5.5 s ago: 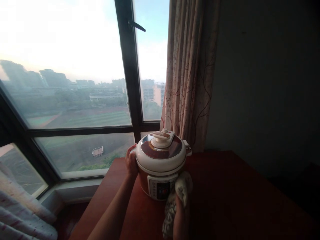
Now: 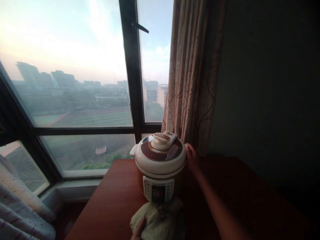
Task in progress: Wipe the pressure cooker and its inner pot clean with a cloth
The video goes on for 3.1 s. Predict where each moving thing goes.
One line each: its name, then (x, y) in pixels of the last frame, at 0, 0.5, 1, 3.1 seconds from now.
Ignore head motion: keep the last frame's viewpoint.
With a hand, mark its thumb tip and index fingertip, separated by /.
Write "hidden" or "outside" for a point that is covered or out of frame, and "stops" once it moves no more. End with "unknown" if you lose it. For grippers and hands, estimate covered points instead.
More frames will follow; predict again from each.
pale patterned cloth: hidden (138, 211) hidden (151, 181)
pressure cooker body: (160, 183) (161, 184) (161, 184) (169, 185)

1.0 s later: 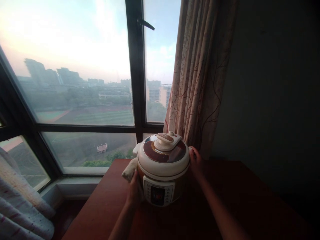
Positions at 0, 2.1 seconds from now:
pressure cooker body: (162, 187) (170, 188)

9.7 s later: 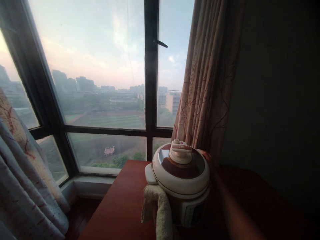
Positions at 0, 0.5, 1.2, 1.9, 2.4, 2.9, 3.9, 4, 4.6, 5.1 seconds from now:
pale patterned cloth: (157, 207) (156, 168) (151, 157) (151, 157) (152, 156) (152, 155) (152, 152) (154, 147) (162, 142) (163, 136)
pressure cooker body: hidden (184, 198) (179, 193) (177, 191) (179, 188) (179, 188) (180, 188) (180, 188) (179, 177) (181, 167)
pressure cooker lid: (181, 167) (181, 167) (181, 167) (181, 152) (237, 162) (251, 218) (242, 223) stops
black inner pot: hidden hidden hidden (181, 159) (181, 159) (181, 159) (181, 159) (181, 159) (179, 152) (178, 146)
left hand: (170, 171)/(169, 171) (168, 179)/(163, 163) (154, 154)/(156, 152) (155, 153)/(156, 152) (154, 153)/(155, 152) (155, 152)/(155, 150) (156, 148)/(154, 149) (158, 143)/(156, 146) (163, 147)/(164, 139) (164, 140)/(165, 135)

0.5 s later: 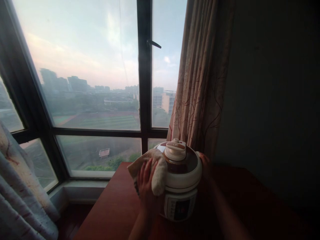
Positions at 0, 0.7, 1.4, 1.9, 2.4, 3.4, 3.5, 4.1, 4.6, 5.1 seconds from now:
pale patterned cloth: (150, 170) (145, 159) (145, 159) (146, 158) (147, 157) (147, 153) (148, 149) (157, 143) (158, 137) (148, 126)
pressure cooker body: (179, 199) (173, 194) (172, 193) (173, 190) (174, 189) (174, 189) (174, 189) (173, 179) (173, 168) (173, 168)
pressure cooker lid: (177, 162) (177, 162) (174, 153) (229, 162) (243, 215) (235, 221) stops
black inner pot: hidden hidden (175, 159) (175, 159) (175, 159) (175, 159) (175, 159) (173, 153) (173, 147) (177, 137)
left hand: (162, 181)/(157, 164) (149, 155)/(150, 153) (150, 155)/(150, 153) (149, 155)/(150, 154) (150, 154)/(150, 152) (150, 149)/(149, 151) (153, 145)/(150, 147) (158, 148)/(159, 140) (159, 141)/(160, 136) (151, 131)/(150, 122)
right hand: (201, 153)/(196, 154) (201, 147)/(200, 144) (174, 132)/(176, 128) (226, 139)/(228, 134) (235, 196)/(235, 189) (219, 183)/(218, 180) (211, 167)/(208, 167) (191, 153)/(192, 154) (187, 145)/(189, 146) (202, 136)/(203, 129)

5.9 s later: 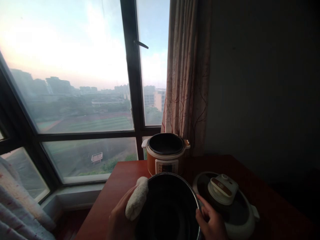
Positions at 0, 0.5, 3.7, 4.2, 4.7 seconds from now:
pale patterned cloth: (137, 197) (137, 193) hidden (173, 232) (171, 236)
black inner pot: (166, 209) (165, 208) hidden (162, 206) (160, 207)
left hand: (142, 205)/(140, 187) (140, 197)/(140, 192) unknown

